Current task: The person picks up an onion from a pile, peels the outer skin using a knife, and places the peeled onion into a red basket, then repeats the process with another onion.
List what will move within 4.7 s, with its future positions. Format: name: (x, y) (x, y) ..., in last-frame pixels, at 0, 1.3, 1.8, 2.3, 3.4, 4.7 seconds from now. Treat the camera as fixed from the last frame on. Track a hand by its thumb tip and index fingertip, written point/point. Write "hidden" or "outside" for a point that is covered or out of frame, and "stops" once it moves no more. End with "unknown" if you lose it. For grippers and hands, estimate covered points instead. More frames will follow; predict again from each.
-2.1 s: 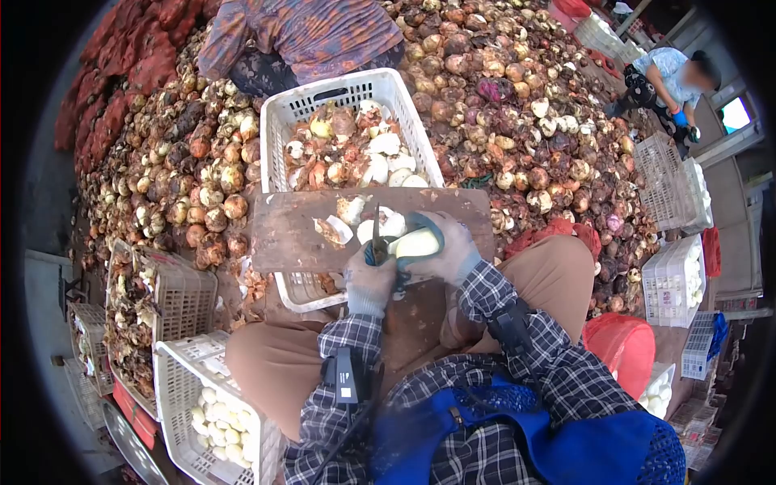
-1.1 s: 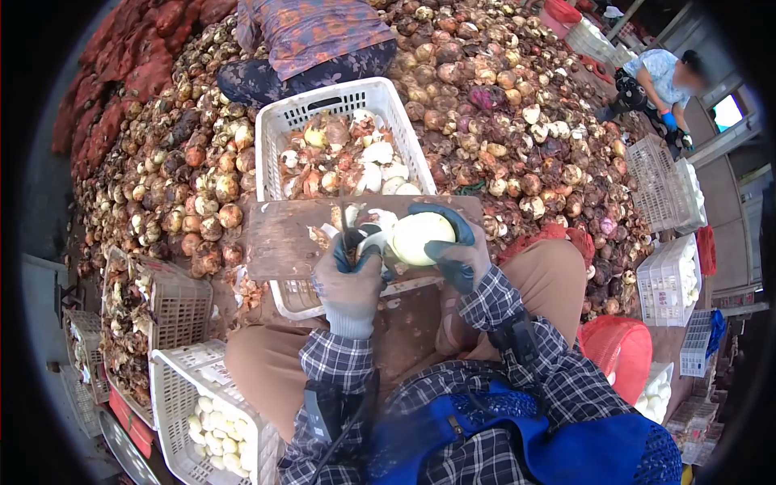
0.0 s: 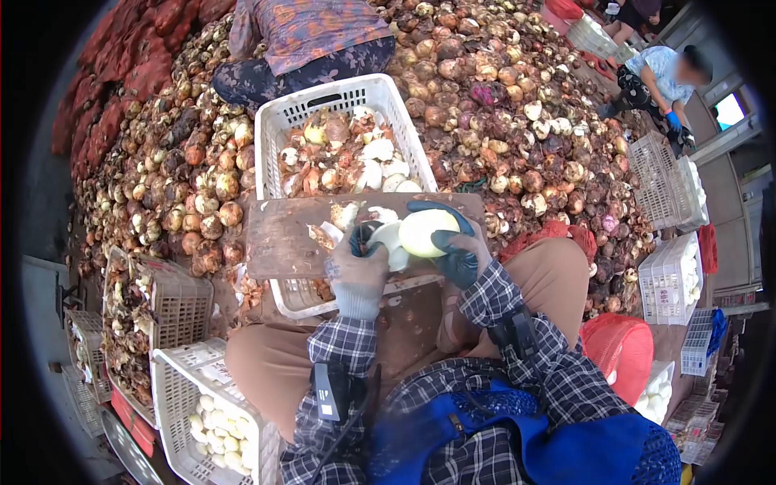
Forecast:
peeled white onion: (428, 233) (433, 238) (423, 244) (420, 248) (441, 243) hidden
small knife: (356, 233) (349, 263) (408, 272) (407, 269) (392, 236) (348, 209)
left hand: (377, 246)/(373, 228) (373, 291)/(364, 270) (393, 296)/(389, 267) (398, 297)/(390, 277) (395, 255)/(382, 238) (366, 209)/(363, 204)
right hand: (440, 242)/(423, 208) (437, 268)/(421, 202) (423, 279)/(417, 211) (408, 290)/(424, 206) (475, 232)/(403, 214) (648, 303)/(657, 299)

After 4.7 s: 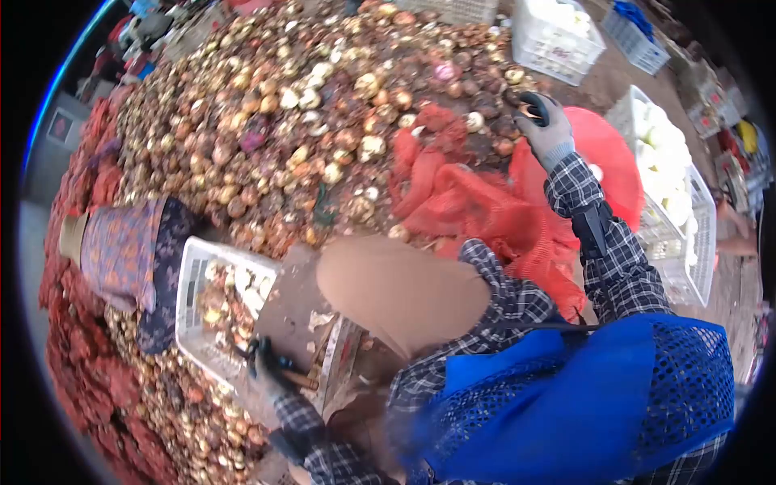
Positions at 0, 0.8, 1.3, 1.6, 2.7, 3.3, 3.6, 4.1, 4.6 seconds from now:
small knife: (252, 356) (244, 349) (242, 347) (244, 351) (268, 361) (245, 408) (284, 350) (281, 338) (281, 340)
large brown-skinned onion: hidden (326, 249) (338, 236) (299, 201) (275, 347) (278, 328) (273, 327) (272, 322) (272, 320)
left hand: (258, 346)/(257, 341) (260, 346)/(258, 342) (259, 343)/(257, 340) (261, 348)/(256, 344) (285, 357)/(277, 355) (254, 404)/(244, 396) (303, 356)/(281, 356) (302, 350)/(285, 348) (301, 348)/(291, 354)
right hand: (517, 115)/(525, 96) (335, 260)/(331, 238) (342, 220)/(337, 229) (308, 170)/(290, 181) (295, 355)/(247, 322) (252, 317)/(250, 295) (246, 308)/(241, 296) stops

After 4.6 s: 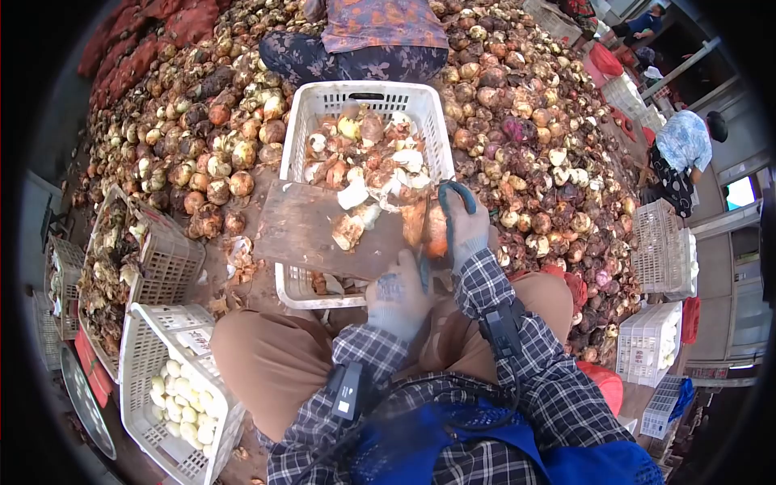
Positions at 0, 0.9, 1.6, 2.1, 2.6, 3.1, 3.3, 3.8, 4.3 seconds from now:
small knife: (422, 249) (423, 268) (385, 236) (397, 238) (396, 223) (382, 199) (415, 263) (430, 268) (429, 269)
large brown-skinned onion: (430, 228) (436, 249) (452, 221) (449, 224) (448, 230) (429, 233) (446, 238) (445, 244) (439, 246)
left hand: (425, 276)/(405, 263) (433, 303)/(412, 297) (387, 254)/(386, 259) (407, 262)/(392, 261) (422, 253)/(391, 209) (395, 220)/(393, 220) (432, 277)/(414, 262) (433, 297)/(414, 266) (431, 296)/(412, 279)
right hand: (445, 191)/(446, 188) (438, 216)/(437, 206) (468, 198)/(461, 186) (461, 200)/(462, 184) (457, 225)/(448, 188) (432, 221)/(447, 186) (466, 205)/(458, 200) (471, 219)/(463, 208) (464, 225)/(461, 208)

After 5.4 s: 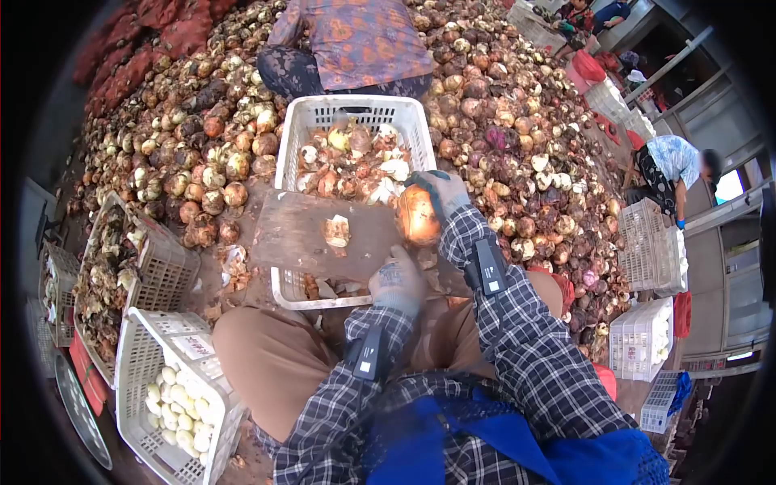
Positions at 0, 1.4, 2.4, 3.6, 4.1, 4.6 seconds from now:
small knife: (401, 235) (386, 250) (406, 265) (401, 303) (403, 304) (392, 308)
large brown-skinned onion: (420, 215) (429, 230) (441, 264) (438, 275) (443, 267) (435, 271)
left hand: (415, 268)/(396, 260) (386, 266)/(381, 269) (404, 283)/(400, 268) (399, 332)/(406, 330) (402, 334)/(399, 327) (394, 330)/(377, 304)
right hand: (420, 178)/(416, 179) (433, 204)/(426, 194) (442, 260)/(458, 239) (437, 284)/(459, 243) (453, 268)/(459, 248) (430, 280)/(452, 250)

